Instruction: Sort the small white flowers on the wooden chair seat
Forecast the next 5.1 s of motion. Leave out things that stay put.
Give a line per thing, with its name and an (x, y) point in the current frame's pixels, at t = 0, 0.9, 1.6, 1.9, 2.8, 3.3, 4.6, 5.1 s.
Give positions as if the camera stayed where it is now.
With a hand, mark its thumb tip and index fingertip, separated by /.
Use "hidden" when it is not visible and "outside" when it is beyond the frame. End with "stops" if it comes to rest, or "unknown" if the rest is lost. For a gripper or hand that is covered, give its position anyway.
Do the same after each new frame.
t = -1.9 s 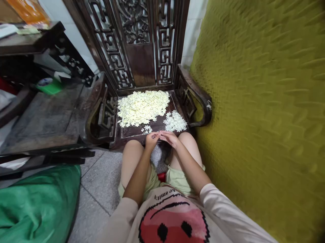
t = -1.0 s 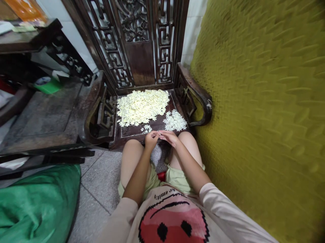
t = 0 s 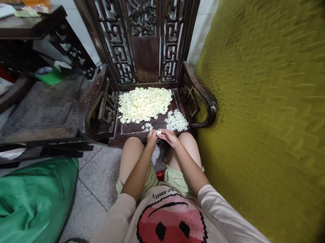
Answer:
right hand: (162, 131)/(159, 130) (161, 132)/(160, 131) (161, 133)/(160, 130) (162, 133)/(160, 130) (161, 132)/(160, 130) (161, 132)/(159, 130) (162, 132)/(160, 130) (161, 134)/(162, 137)

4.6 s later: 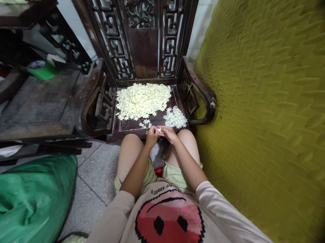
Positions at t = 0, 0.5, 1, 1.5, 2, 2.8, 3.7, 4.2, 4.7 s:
left hand: (157, 130)/(156, 132) (157, 131)/(156, 131) (153, 127)/(154, 128) (153, 127)/(152, 122) (159, 133)/(160, 127) stops
right hand: (160, 129)/(158, 127) (160, 131)/(161, 134) (159, 132)/(159, 137) (163, 130)/(161, 132) (162, 131)/(161, 134) (160, 130)/(160, 130) stops

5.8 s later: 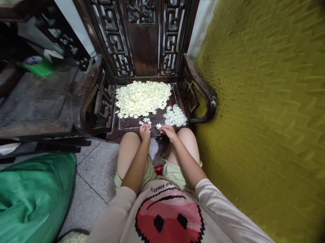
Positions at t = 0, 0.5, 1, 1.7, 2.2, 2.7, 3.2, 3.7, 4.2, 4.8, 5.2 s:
left hand: (147, 125)/(146, 124) (159, 130)/(159, 125) (158, 128)/(158, 125) (160, 128)/(158, 125) (158, 128)/(158, 128) (154, 130)/(157, 130) (151, 129)/(152, 129) (153, 128)/(154, 129) (155, 128)/(157, 126) stops

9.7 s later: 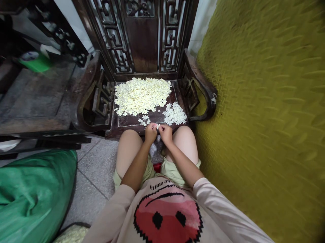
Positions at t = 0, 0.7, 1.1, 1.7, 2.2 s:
right hand: (161, 127)/(158, 127) (162, 126)/(161, 126) (155, 127)/(156, 127) stops

